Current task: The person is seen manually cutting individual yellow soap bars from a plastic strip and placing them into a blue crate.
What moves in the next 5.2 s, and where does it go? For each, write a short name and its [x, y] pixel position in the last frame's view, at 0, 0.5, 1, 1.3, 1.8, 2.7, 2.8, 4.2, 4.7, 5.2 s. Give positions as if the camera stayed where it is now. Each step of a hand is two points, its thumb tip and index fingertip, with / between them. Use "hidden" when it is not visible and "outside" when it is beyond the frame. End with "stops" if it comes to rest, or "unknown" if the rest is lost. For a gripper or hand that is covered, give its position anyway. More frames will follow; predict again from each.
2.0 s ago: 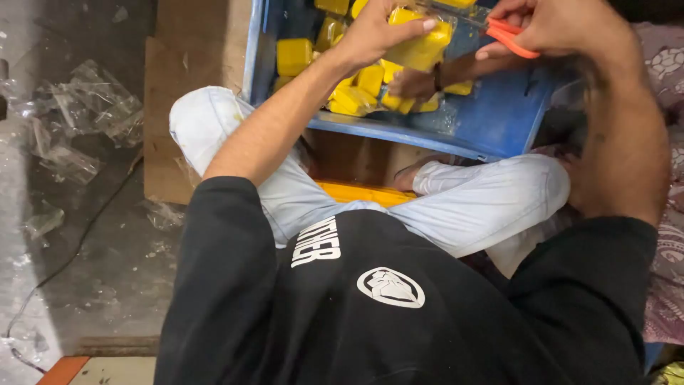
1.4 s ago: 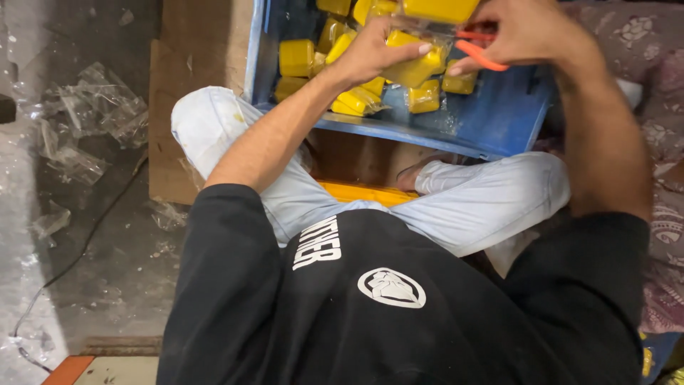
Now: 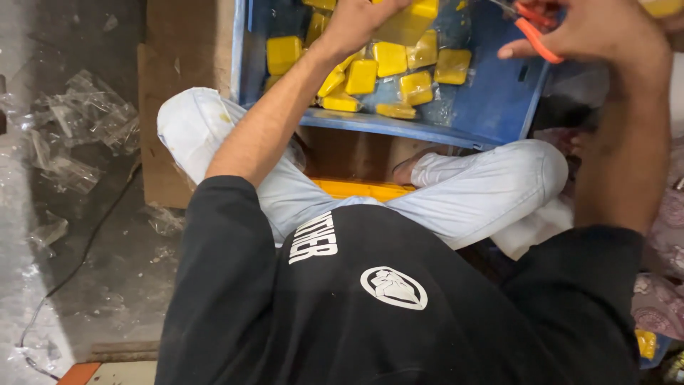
orange-handled scissors: [520, 18] [490, 21] [470, 41] [450, 49] [448, 52] [514, 21] [505, 18] [515, 40] [522, 6] outside
wrapped yellow soap bar: [408, 18] [408, 39] [402, 57] [404, 67] [398, 82] hidden hidden hidden hidden hidden
wrapped yellow soap bar: hidden hidden [433, 11] [433, 11] [433, 11] [417, 27] [417, 32] hidden hidden hidden
left hand: outside [421, 19]/[419, 16] [417, 44]/[419, 38] [417, 52]/[422, 47] [414, 73]/[411, 70] [424, 17]/[422, 11] [425, 23]/[425, 16] [380, 46]/[367, 6] outside [423, 9]/[421, 5]
right hand: [513, 59]/[547, 21] [488, 54]/[501, 23] [470, 75]/[477, 36] [447, 76]/[457, 46] [449, 77]/[457, 51] [510, 59]/[517, 29] [502, 54]/[516, 25] [504, 74]/[525, 33] [513, 47]/[529, 4] [507, 35]/[515, 6]

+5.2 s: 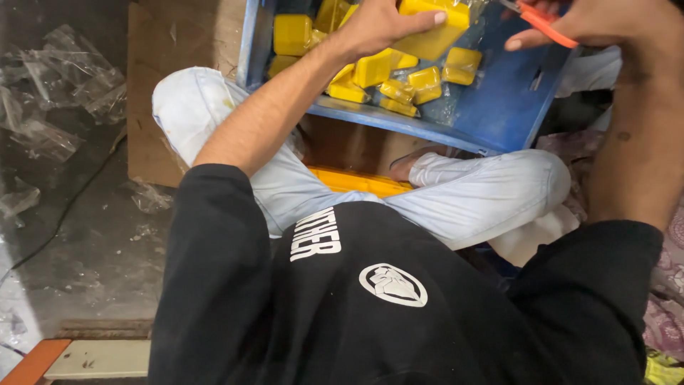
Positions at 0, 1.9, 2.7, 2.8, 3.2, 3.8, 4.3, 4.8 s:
orange-handled scissors: [524, 11] [570, 36] [516, 15] [514, 21] [481, 18] [513, 56] [546, 47] [554, 41]
wrapped yellow soap bar: hidden hidden [431, 22] [427, 28] [426, 45] [346, 85] hidden hidden
left hand: [440, 18]/[437, 12] outside [446, 8]/[449, 1] [444, 11]/[446, 5] [440, 31]/[444, 25] [367, 89]/[367, 69] outside outside
right hand: [519, 49]/[529, 19] [543, 65]/[568, 27] [507, 56]/[509, 27] [505, 56]/[506, 35] [477, 59]/[483, 25] [507, 88]/[520, 51] [531, 82]/[551, 49] [538, 82]/[546, 42]

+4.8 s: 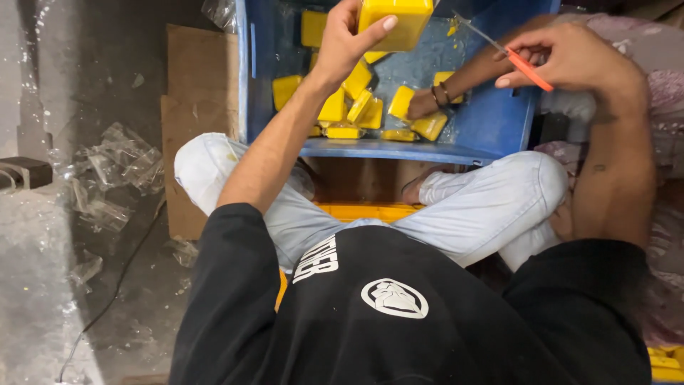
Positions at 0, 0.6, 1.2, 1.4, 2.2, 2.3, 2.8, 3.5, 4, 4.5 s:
orange-handled scissors: [509, 53] [498, 37] [476, 26] [479, 27] [455, 33] [460, 42] [490, 76] [489, 78] [501, 67] [492, 76]
wrapped yellow soap bar: [394, 24] [393, 43] [393, 56] [391, 55] [391, 84] [384, 94] [339, 117] stops
wrapped yellow soap bar: hidden hidden outside outside outside outside outside [400, 10] [406, 7] [401, 20]
left hand: [390, 23]/[388, 8] [396, 20]/[399, 18] [399, 34]/[402, 28] [398, 35]/[402, 28] [408, 67]/[408, 61] [406, 82]/[400, 73] [348, 113]/[346, 103] [356, 9]/outside [391, 31]/outside [399, 24]/outside
right hand: [504, 91]/[505, 56] [497, 76]/[486, 45] [485, 62]/[470, 35] [483, 62]/[475, 40] [459, 64]/[466, 37] [465, 70]/[473, 36] [484, 102]/[489, 84] [486, 96]/[496, 72] [489, 93]/[507, 65] [484, 103]/[499, 76]

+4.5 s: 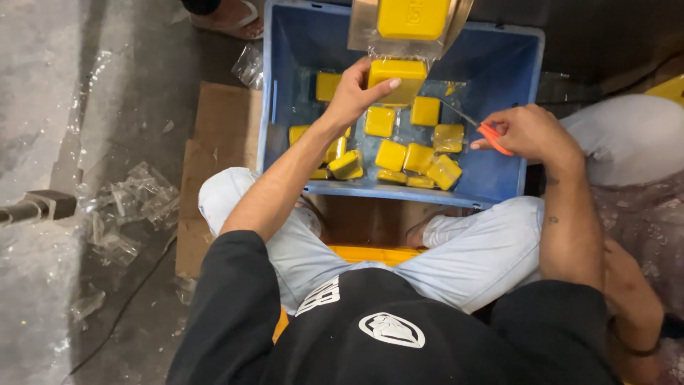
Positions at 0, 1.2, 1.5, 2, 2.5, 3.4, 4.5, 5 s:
orange-handled scissors: [481, 128] [475, 83] [456, 80] [452, 100] [484, 131] [502, 113] [484, 132] [478, 94]
wrapped yellow soap bar: [395, 81] [396, 108] [396, 109] [399, 143] [343, 161] stops
wrapped yellow soap bar: [413, 15] [413, 15] [413, 15] [413, 15] [413, 15] [402, 71] [397, 94] [398, 105]
left hand: [397, 84]/[394, 66] [402, 95]/[405, 86] [406, 98]/[409, 88] [415, 139]/[411, 125] [366, 119]/[367, 115] [405, 81]/[408, 67] [400, 84]/[400, 72] [402, 93]/[404, 84]
right hand: [475, 151]/[488, 128] [478, 112]/[478, 85] [464, 112]/[463, 78] [456, 128]/[464, 96] [482, 157]/[492, 131] [499, 134]/[510, 106] [478, 157]/[482, 127] [479, 124]/[474, 96]

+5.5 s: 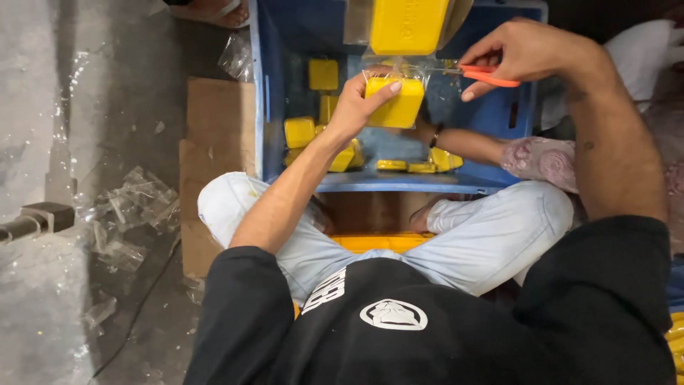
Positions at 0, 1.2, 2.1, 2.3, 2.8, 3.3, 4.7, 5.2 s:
orange-handled scissors: [466, 72] [429, 98] [457, 129] [461, 125] [491, 87] [469, 65] [440, 75] [435, 80]
wrapped yellow soap bar: [393, 102] [390, 124] [332, 155] [332, 155] [332, 155] [332, 155] hidden hidden
wrapped yellow soap bar: [408, 24] [408, 24] [408, 24] [408, 24] [389, 64] [387, 84] [374, 106] [376, 112]
left hand: [395, 87]/[396, 77] [396, 115]/[400, 110] [353, 122]/[350, 113] [330, 67]/[341, 63] [367, 69]/[365, 49] [382, 64]/[382, 58] [394, 86]/[396, 84] [398, 97]/[401, 94]
right hand: [472, 102]/[470, 70] [432, 123]/[432, 92] [453, 147]/[467, 125] [453, 146]/[467, 117] [484, 118]/[490, 83] [471, 97]/[470, 68] [450, 102]/[451, 72] [445, 110]/[444, 78]

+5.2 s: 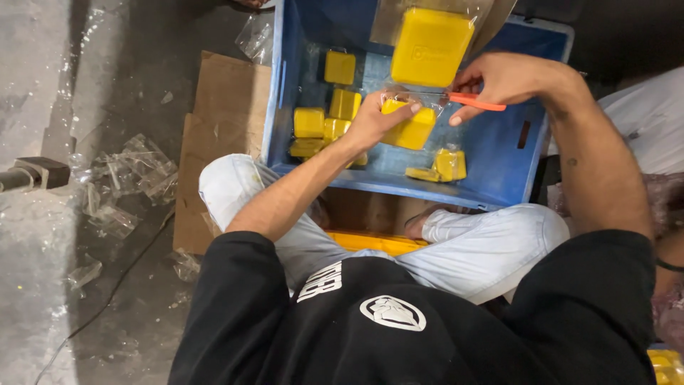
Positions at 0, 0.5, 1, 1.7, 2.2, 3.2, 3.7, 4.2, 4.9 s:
orange-handled scissors: [451, 97] [445, 107] [437, 120] [462, 122] [392, 131] [509, 89] [486, 85] [468, 88] [450, 99]
wrapped yellow soap bar: [407, 124] [408, 135] [400, 152] [340, 146] [340, 146] hidden hidden hidden hidden
wrapped yellow soap bar: [432, 48] [432, 48] [432, 48] [432, 48] [432, 48] [409, 79] [407, 107] [400, 114] [400, 128]
left hand: [416, 109]/[418, 106] [423, 120]/[426, 119] [424, 145]/[420, 140] [362, 110]/[360, 96] [405, 122]/[416, 103] [413, 82]/[407, 52] [416, 89]/[418, 83] [419, 97]/[420, 93] [423, 116]/[425, 112]
right hand: [458, 127]/[459, 97] [450, 133]/[451, 106] [441, 143]/[442, 127] [456, 145]/[470, 119] [402, 147]/[409, 115] [518, 109]/[523, 79] [499, 110]/[489, 77] [478, 114]/[472, 84] [453, 116]/[455, 97]

